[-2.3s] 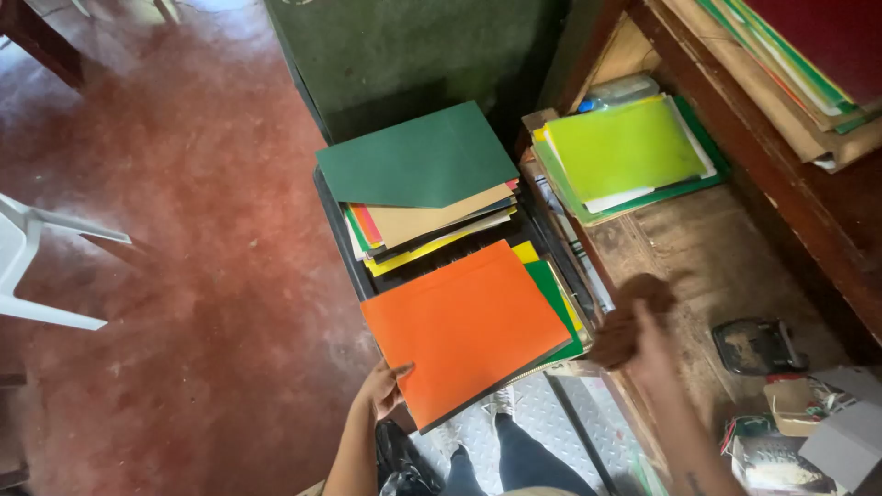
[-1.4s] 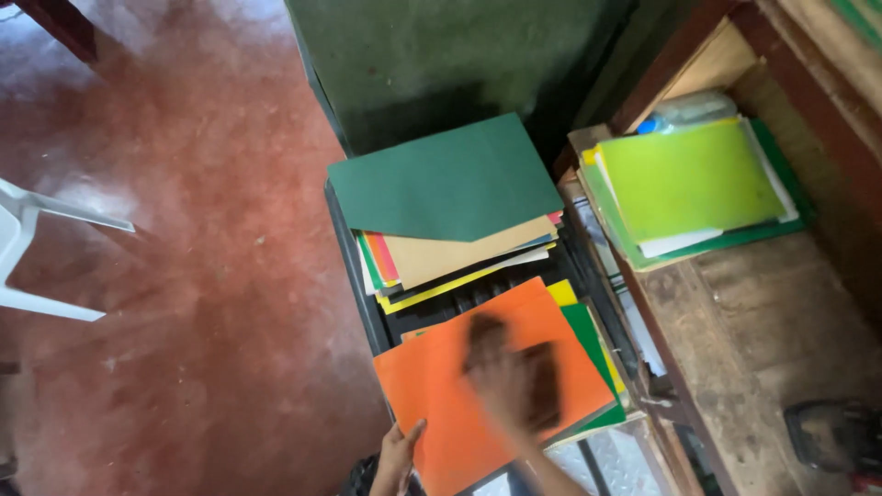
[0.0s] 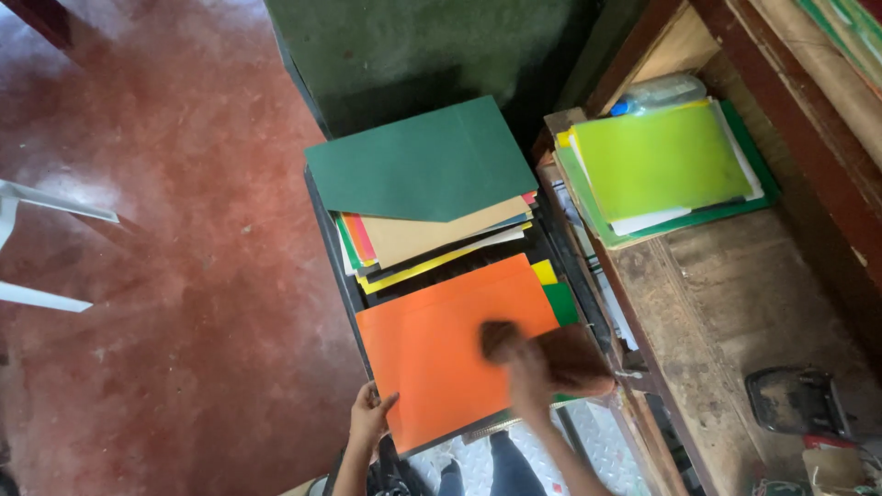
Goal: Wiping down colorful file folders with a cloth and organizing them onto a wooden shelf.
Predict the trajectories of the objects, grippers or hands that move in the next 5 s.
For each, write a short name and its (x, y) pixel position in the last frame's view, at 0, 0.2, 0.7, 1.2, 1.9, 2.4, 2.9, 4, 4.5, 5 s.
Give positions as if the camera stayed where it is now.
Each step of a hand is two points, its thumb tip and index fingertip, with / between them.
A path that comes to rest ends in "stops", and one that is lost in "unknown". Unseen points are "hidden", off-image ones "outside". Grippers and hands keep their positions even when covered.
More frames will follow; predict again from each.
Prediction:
brown cloth: (554, 355) (560, 362) (633, 365) (517, 326) (482, 372) (478, 369) (469, 355) (531, 325) (566, 364) (620, 369)
orange folder with yellow printed cover: (462, 351) (461, 352) (467, 356) (467, 356) (467, 356) (467, 356) (467, 356) (467, 356) (470, 343) (517, 234)
left hand: (395, 392)/(388, 381) (395, 394)/(387, 383) (457, 386)/(440, 363) (488, 343)/(470, 336) (475, 345)/(481, 330) (442, 427)/(436, 420) (437, 409)/(405, 375) (439, 452)/(403, 378) (441, 426)/(448, 398) (424, 320)/(426, 297)
right hand: (500, 375)/(499, 353) (531, 355)/(531, 360) (634, 387)/(643, 356) (563, 342)/(571, 303) (501, 364)/(512, 296) (531, 378)/(520, 361) (441, 413)/(433, 348) (497, 337)/(511, 311) (553, 385)/(545, 355) (659, 356)/(628, 343)

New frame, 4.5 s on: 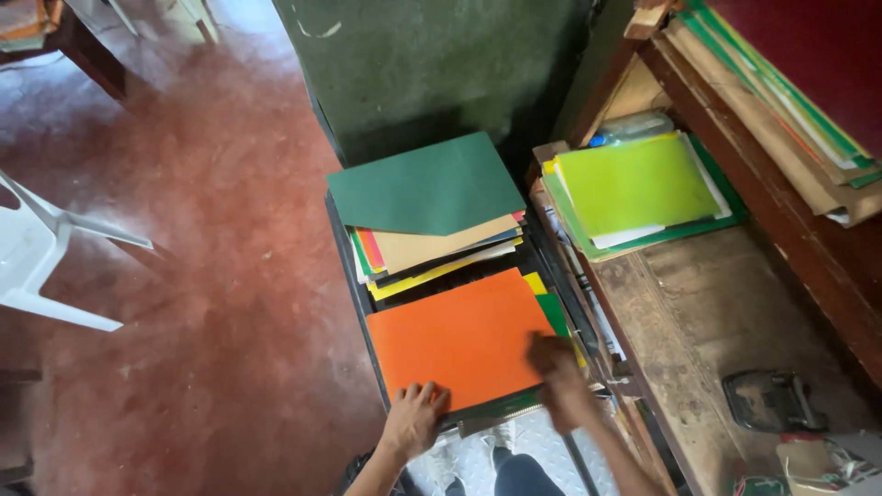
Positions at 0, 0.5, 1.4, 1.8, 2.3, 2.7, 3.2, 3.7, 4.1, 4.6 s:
brown cloth: (554, 364) (604, 369) (594, 281) (565, 306) (444, 378) (530, 302) (481, 397) (543, 365) (697, 281) outside
orange folder with yellow printed cover: (466, 344) (500, 238) (467, 295) (488, 363) (484, 379) (481, 375) (481, 371) (507, 344) (696, 249) outside
left hand: (438, 419)/(445, 394) (418, 304)/(421, 287) (341, 343)/(337, 334) (413, 412)/(407, 415) (409, 420)/(403, 418) (417, 412)/(407, 413) (409, 403)/(398, 402) (398, 344)/(419, 347) (463, 283)/(422, 232) (732, 184)/(795, 123)
right hand: (542, 383)/(535, 355) (639, 355)/(612, 345) (582, 275)/(575, 266) (550, 307)/(552, 296) (427, 432)/(417, 402) (507, 315)/(511, 290) (479, 440)/(464, 417) (558, 382)/(526, 368) (698, 314)/(651, 283) outside

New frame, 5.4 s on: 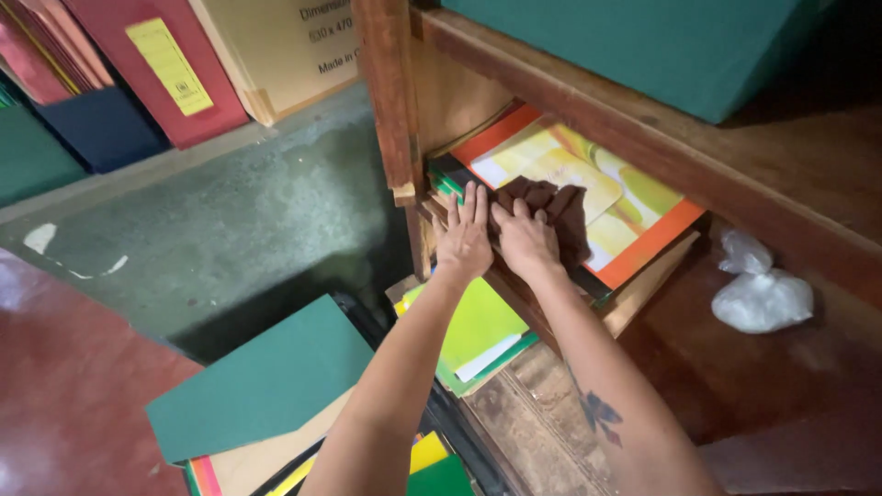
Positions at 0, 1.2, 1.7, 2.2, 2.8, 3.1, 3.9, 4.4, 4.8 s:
brown cloth: (544, 218) (368, 446) outside outside outside outside outside outside (437, 483)
orange folder with yellow printed cover: (572, 193) (410, 370) stops
green folder with printed text cover: (444, 479) (444, 479) (444, 479) (444, 479) (444, 479) outside outside outside outside
left hand: (481, 234)/(477, 187) outside outside outside outside outside outside outside outside
right hand: (504, 232)/(492, 206) (400, 473)/(370, 432) outside outside outside outside outside outside outside

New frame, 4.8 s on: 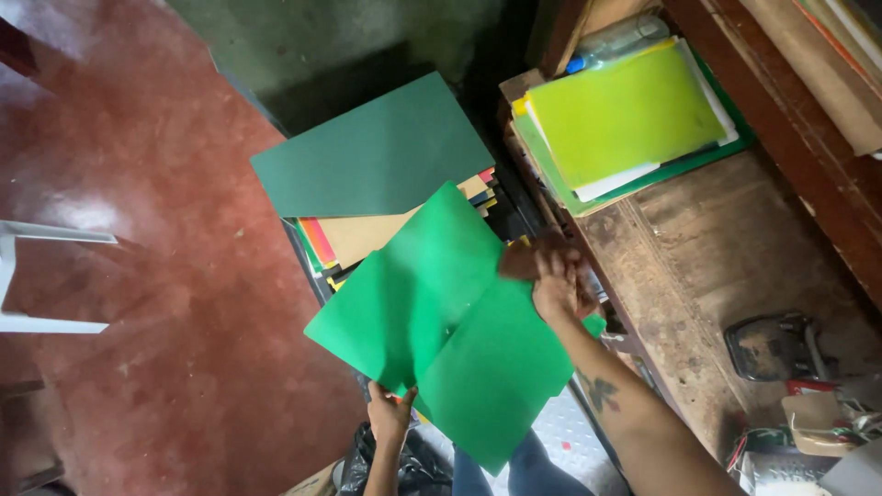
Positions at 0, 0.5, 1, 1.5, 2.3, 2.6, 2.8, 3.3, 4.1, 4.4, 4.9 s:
brown cloth: (549, 271) (547, 306) (624, 270) (473, 341) (634, 308) (653, 327) (651, 342) (798, 297) outside outside outside
green folder with printed text cover: (452, 331) (460, 320) (494, 348) (494, 340) (556, 278) (518, 274) (535, 249) (749, 107) outside outside outside
left hand: (415, 389)/(388, 386) (419, 381)/(388, 374) (386, 373)/(382, 351) (429, 377)/(400, 336) (470, 377)/(505, 358) (440, 422)/(476, 399) (416, 402)/(447, 387) (575, 180)/(569, 153) outside outside (733, 39)/outside
right hand: (516, 302)/(504, 279) (529, 330)/(520, 312) (626, 273)/(640, 252) (480, 358)/(449, 353) (712, 242)/(625, 245) (676, 274)/(644, 266) (685, 291)/(659, 281) outside/(879, 240) outside outside outside

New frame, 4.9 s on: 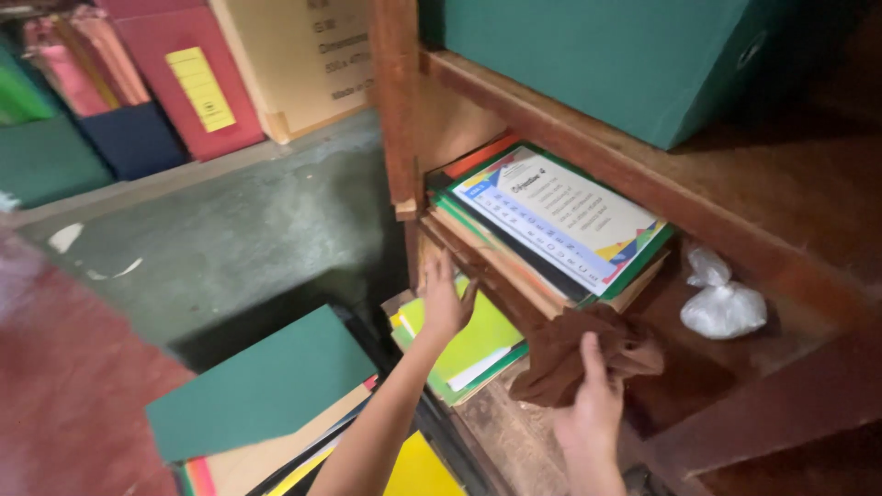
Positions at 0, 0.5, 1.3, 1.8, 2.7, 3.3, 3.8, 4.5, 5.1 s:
brown cloth: (586, 354) (423, 408) outside outside outside outside outside outside outside
yellow and purple folders: (420, 468) (420, 468) (420, 468) (420, 468) (420, 468) outside outside outside outside
left hand: (476, 283)/(442, 249) (286, 451)/(238, 427) outside outside outside outside outside outside outside
right hand: (597, 342)/(602, 325) (436, 446)/(421, 395) outside outside outside outside outside outside outside

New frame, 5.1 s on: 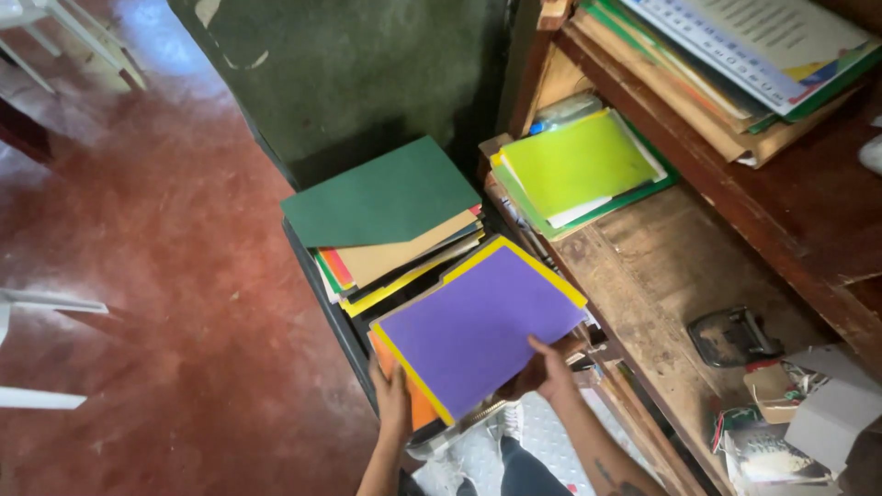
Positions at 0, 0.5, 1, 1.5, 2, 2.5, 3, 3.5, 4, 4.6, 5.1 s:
brown cloth: (524, 379) (598, 371) (455, 344) (462, 385) (533, 342) (558, 270) (843, 108) outside (654, 154) (459, 315) (413, 330)
yellow and purple folders: (478, 328) (458, 353) (457, 349) (459, 347) (462, 315) (478, 275) (744, 101) (756, 40) (611, 94) (402, 318) (337, 338)
left hand: (398, 365)/(382, 347) (413, 402)/(408, 398) (420, 419)/(414, 411) (422, 413)/(415, 404) (421, 344)/(409, 327) (406, 305)/(395, 268) (611, 137)/(574, 74) (610, 98)/(620, 68) (475, 153)/(468, 146) (346, 369)/(348, 357) (301, 396)/(302, 383)
right hand: (530, 334)/(519, 332) (571, 352)/(569, 372) (436, 367)/(433, 332) (456, 425)/(440, 403) (528, 394)/(518, 317) (560, 301)/(536, 271) (805, 151)/(795, 79) (855, 92)/(826, 36) (651, 185)/(613, 168) (464, 337)/(434, 332) (423, 347)/(392, 345)

